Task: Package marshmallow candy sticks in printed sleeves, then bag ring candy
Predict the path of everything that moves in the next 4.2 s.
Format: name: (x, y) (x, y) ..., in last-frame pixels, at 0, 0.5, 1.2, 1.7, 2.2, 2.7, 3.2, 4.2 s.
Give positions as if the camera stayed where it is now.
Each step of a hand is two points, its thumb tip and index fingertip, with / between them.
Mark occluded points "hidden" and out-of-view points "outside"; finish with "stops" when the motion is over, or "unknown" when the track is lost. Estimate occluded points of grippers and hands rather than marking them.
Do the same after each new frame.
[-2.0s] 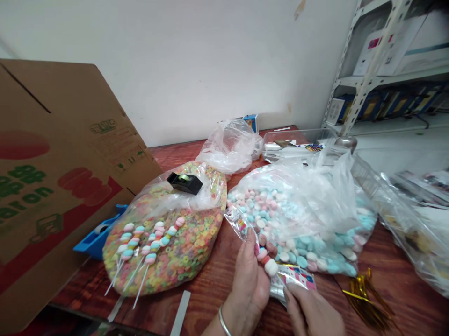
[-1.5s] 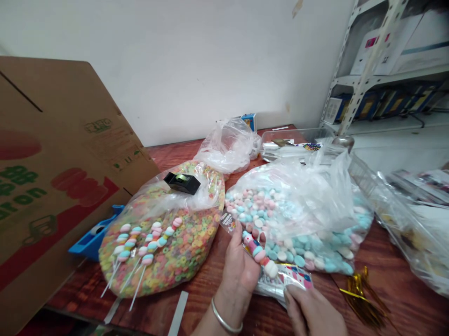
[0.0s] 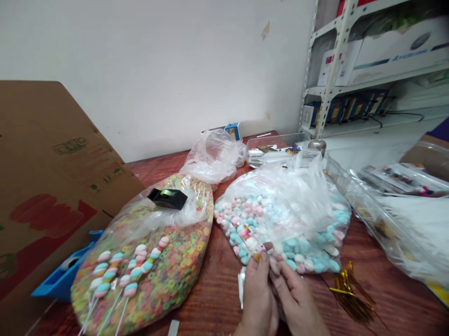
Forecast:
marshmallow candy stick with white bottom piece: (247, 236) (248, 244) (260, 244) (268, 258) (281, 262) (273, 256) (270, 253) (278, 252)
printed clear candy sleeve: (248, 239) (250, 246) (259, 242) (266, 255) (281, 262) (272, 254) (269, 250) (278, 250)
left hand: (262, 249)/(266, 246) (271, 262)/(280, 255) (280, 265)/(280, 260) (289, 283)/(291, 276) (296, 281)/(293, 275) (289, 277)/(287, 273) (285, 274)/(283, 271) (285, 270)/(285, 270)
right hand: (271, 274)/(264, 269) (280, 265)/(276, 282) (284, 275)/(276, 272) (283, 282)/(291, 309) (307, 287)/(297, 294) (343, 280)/(346, 284) (372, 285)/(362, 284) (367, 285)/(363, 291)

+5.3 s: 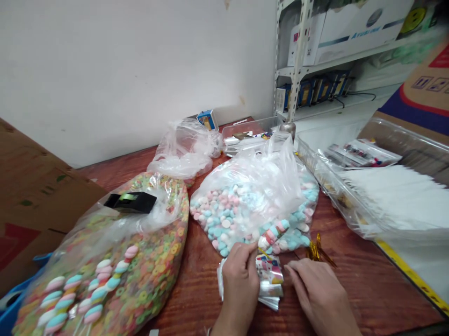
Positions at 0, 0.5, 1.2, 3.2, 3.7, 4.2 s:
stack of printed sleeves: (260, 280) (260, 280) (260, 280) (260, 280) (257, 279) (249, 276)
left hand: (254, 253)/(264, 246) (268, 251)/(270, 252) (265, 260)/(271, 244) outside unknown
right hand: (288, 271)/(285, 271) (272, 258)/(274, 273) (273, 257)/(273, 264) unknown

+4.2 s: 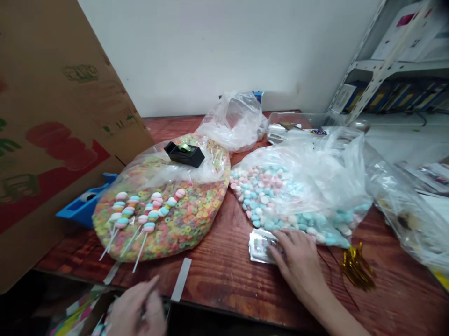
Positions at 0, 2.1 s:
left hand: (171, 286)/(173, 276) (226, 231)/(229, 233)
right hand: (271, 246)/(268, 238) (289, 239)/(288, 227)

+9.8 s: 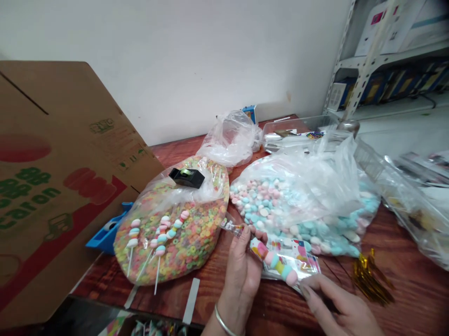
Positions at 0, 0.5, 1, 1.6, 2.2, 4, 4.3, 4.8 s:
marshmallow candy stick with pink bottom piece: (274, 262) (272, 254) (269, 253) (275, 240) (273, 245) (279, 226) (279, 230) (274, 245)
printed clear candy sleeve: (249, 241) (253, 239) (254, 238) (266, 232) (267, 239) (280, 227) (279, 230) (275, 247)
left hand: (248, 227)/(248, 229) (255, 226)/(257, 230) (251, 223)/(255, 226) (255, 220)/(263, 220) (256, 217)/(257, 217) (300, 253)/(297, 237) (294, 246)/(296, 238) (297, 272)/(298, 261)

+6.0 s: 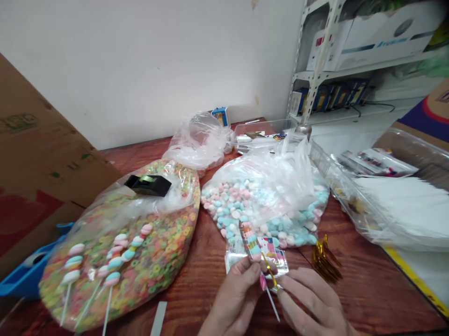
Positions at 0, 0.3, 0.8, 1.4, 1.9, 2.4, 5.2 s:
marshmallow candy stick with pink bottom piece: (253, 244) (241, 242) (246, 240) (272, 239) (273, 235) (260, 226) hidden
printed clear candy sleeve: (253, 244) (239, 241) (244, 238) (273, 238) (275, 234) (261, 223) hidden
gold twist tie: (271, 274) (265, 271) (262, 268) (260, 256) (262, 248) (259, 242) hidden
left hand: (262, 263)/(265, 262) (254, 257)/(257, 260) (259, 255)/(261, 257) (252, 252)/(260, 261) (256, 255)/(264, 245) (259, 243)/(260, 245) (155, 310)/(150, 295)
right hand: (287, 303)/(275, 303) (282, 276)/(271, 264) (271, 272)/(267, 281) (269, 272)/(267, 280) (260, 254)/(263, 265) (263, 245)/(263, 252) (264, 249)/(262, 238)

